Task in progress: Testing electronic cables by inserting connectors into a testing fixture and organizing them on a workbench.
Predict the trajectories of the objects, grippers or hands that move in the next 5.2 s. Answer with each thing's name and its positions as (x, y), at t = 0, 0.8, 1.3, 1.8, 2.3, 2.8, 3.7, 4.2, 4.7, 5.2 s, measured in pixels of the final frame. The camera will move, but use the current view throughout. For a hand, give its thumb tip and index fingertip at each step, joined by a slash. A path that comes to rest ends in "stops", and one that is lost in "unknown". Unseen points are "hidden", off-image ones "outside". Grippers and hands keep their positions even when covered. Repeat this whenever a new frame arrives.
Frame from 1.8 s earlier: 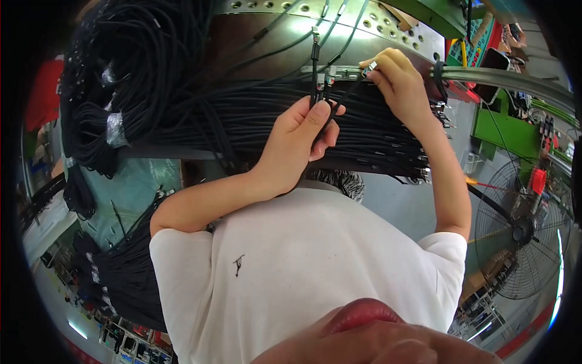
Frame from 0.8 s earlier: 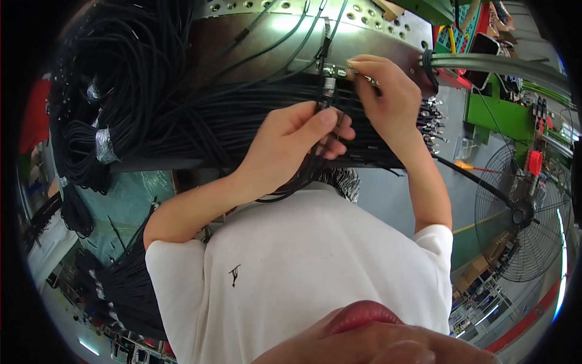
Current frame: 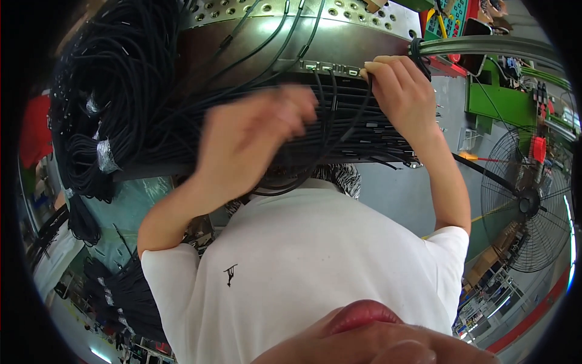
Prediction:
slotted metal fixture bar: hidden hidden hidden hidden hidden (312, 5) (303, 18) stops
bunch of black cables: (257, 56) (257, 56) (257, 56) (270, 57) (306, 46) (112, 90) hidden hidden hidden hidden
bunch of black cables: (323, 146) (344, 155) (342, 139) (338, 143) (338, 143) (338, 143) (294, 31) (291, 45) (296, 42) (285, 44)
black plastic molding runner: hidden hidden hidden hidden hidden (308, 6) (310, 34) stops
left hand: (288, 113)/(300, 125) (356, 146)/(372, 183) (315, 98)/(330, 85) outside outside (65, 71)/(71, 72) outside outside outside (217, 207)/(228, 190)
right hand: (368, 78)/(368, 70) (367, 77)/(368, 67) (375, 81)/(375, 76) (379, 83)/(369, 73) outside (367, 12)/(366, 2) outside outside outside (458, 149)/(465, 135)

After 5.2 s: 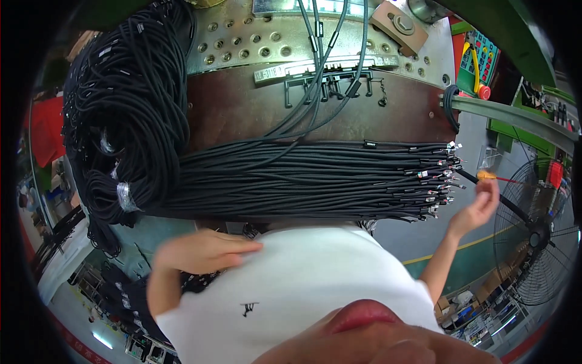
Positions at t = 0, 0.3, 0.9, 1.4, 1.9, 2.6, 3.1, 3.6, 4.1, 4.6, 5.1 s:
slotted metal fixture bar: (326, 66) (326, 66) (326, 66) (326, 66) (326, 66) (351, 90) (350, 129) stops
bunch of black cables: hidden hidden hidden hidden hidden (373, 205) (334, 214) (314, 225) (321, 227) (343, 232) (352, 216)
black plastic molding runner: (331, 86) (331, 86) (331, 86) (331, 86) (451, 118) hidden hidden hidden hidden hidden hidden
left hand: (239, 252)/(248, 232) (228, 196)/(223, 181) (230, 189)/(228, 175) (363, 240)/(383, 197) (290, 153)/(288, 134) (392, 204)/(397, 208) (341, 184)/(351, 203) (311, 193)/(345, 207) (326, 194)/(351, 191) (350, 193)/(372, 217) (360, 209)/(359, 241)
right hand: (475, 194)/(483, 179) (394, 202)/(398, 188) (397, 189)/(398, 179) (404, 92)/(417, 64) (460, 126)/(467, 117) (362, 96)/(360, 84) (354, 183)/(353, 174) (347, 151)/(337, 140) (364, 137)/(366, 130) (368, 151)/(357, 141) (386, 134)/(386, 130)

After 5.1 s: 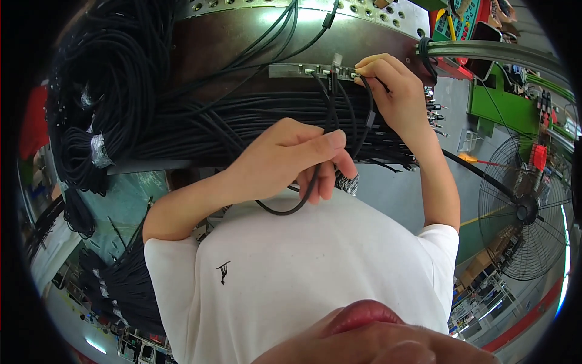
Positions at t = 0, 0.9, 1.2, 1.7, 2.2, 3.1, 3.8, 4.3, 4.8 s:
bunch of black cables: (271, 44) (271, 44) (271, 44) (271, 44) (271, 44) (306, 37) (92, 72) hidden hidden
bunch of black cables: (332, 150) (353, 147) (353, 151) (355, 158) (351, 144) (351, 144) (351, 144) (306, 29) (302, 29)
left hand: (340, 130)/(342, 177) (346, 143)/(336, 133) (319, 92)/(314, 56) (375, 132)/(383, 103) outside outside/(336, 19) (70, 47)/(96, 50) outside outside
right hand: (365, 77)/(364, 71) (388, 89)/(388, 83) (382, 82)/(385, 76) (371, 84)/(375, 76) (379, 91)/(378, 83) outside (331, 59)/(333, 37) outside outside

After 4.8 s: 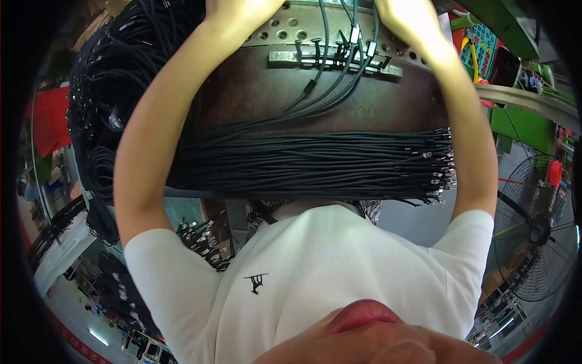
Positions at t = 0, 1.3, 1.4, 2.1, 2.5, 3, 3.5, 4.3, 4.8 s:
bunch of black cables: (336, 82) (334, 87) (329, 94) stops
bunch of black cables: hidden hidden hidden hidden hidden hidden hidden (430, 148) (355, 183)
left hand: outside outside outside (238, 184)/(231, 169) (236, 179)/(233, 165) (318, 249)/(332, 217) (223, 134)/(228, 104) (445, 160)/(422, 160) (371, 174)/(383, 174)
right hand: outside (379, 1)/outside (389, 11)/(398, 2) (398, 188)/(403, 175) (398, 180)/(401, 169) (465, 129)/(469, 114) (391, 45)/(394, 36) (372, 191)/(384, 161) (351, 72)/(355, 50)

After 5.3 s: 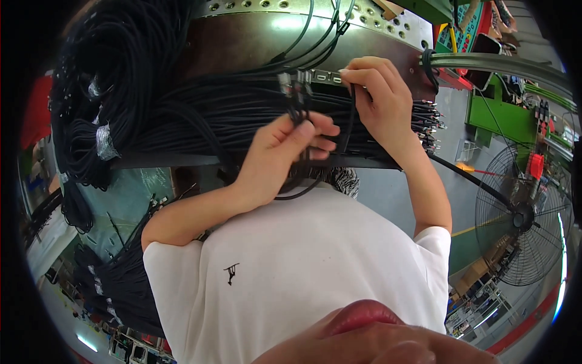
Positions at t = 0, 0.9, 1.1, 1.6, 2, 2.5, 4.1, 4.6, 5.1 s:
slotted metal fixture bar: hidden hidden hidden hidden hidden hidden hidden outside (302, 16)
bunch of black cables: (314, 47) (314, 47) (314, 47) (314, 47) (314, 47) (314, 47) (319, 33) (200, 93) (125, 88)
bunch of black cables: (305, 146) (326, 142) (331, 141) (347, 145) (346, 151) (375, 146) (359, 146) stops
black plastic molding runner: hidden hidden hidden hidden hidden hidden hidden outside (299, 17)
left hand: (309, 118)/(330, 121) (318, 87)/(346, 92) (328, 89)/(348, 106) (339, 118)/(338, 120) (364, 112)/(363, 143) (368, 155)/(367, 142) outside/(344, 14) (139, 56)/(163, 74) (71, 87)/(79, 105)
right hand: (350, 80)/(345, 73) (348, 83)/(348, 75) (358, 82)/(352, 68) (387, 78)/(387, 71) (368, 88)/(373, 84) (386, 94)/(388, 87) outside outside/(336, 5) (333, 17)/(342, 21)

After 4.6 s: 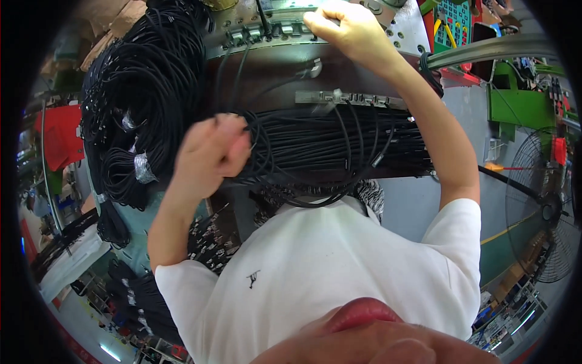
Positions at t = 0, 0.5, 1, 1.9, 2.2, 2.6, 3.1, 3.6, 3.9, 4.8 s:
slotted metal fixture bar: (353, 98) (353, 98) (352, 99) (343, 101) (349, 101) (348, 100) (353, 102) (356, 101) (345, 86) hidden
slotted metal fixture bar: (277, 31) (306, 46) (317, 53) stops
bunch of black cables: (227, 123) (159, 118) hidden hidden hidden hidden hidden hidden hidden hidden
bunch of black cables: (366, 162) (366, 162) (366, 162) (355, 158) (355, 157) (354, 158) (357, 163) (362, 164) (366, 160) (311, 76)
black plastic molding runner: (268, 32) (304, 48) (321, 62) (314, 58) (324, 58) outside (408, 8) hidden hidden hidden
left hand: (171, 93)/(193, 108) (109, 116)/(118, 132) (187, 78)/(187, 67) (308, 109)/(304, 99) (309, 110)/(305, 100) (310, 107)/(304, 96) (305, 107)/(302, 97) (306, 107)/(303, 95) (322, 90)/(326, 84) outside
right hand: (314, 23)/(332, 33) (331, 45)/(341, 46) (367, 103)/(364, 83) (336, 60)/(337, 48) (347, 47)/(353, 35) (384, 5)/(390, 6) (416, 23)/(422, 22) (450, 113)/(456, 102) (357, 91)/(349, 74) outside

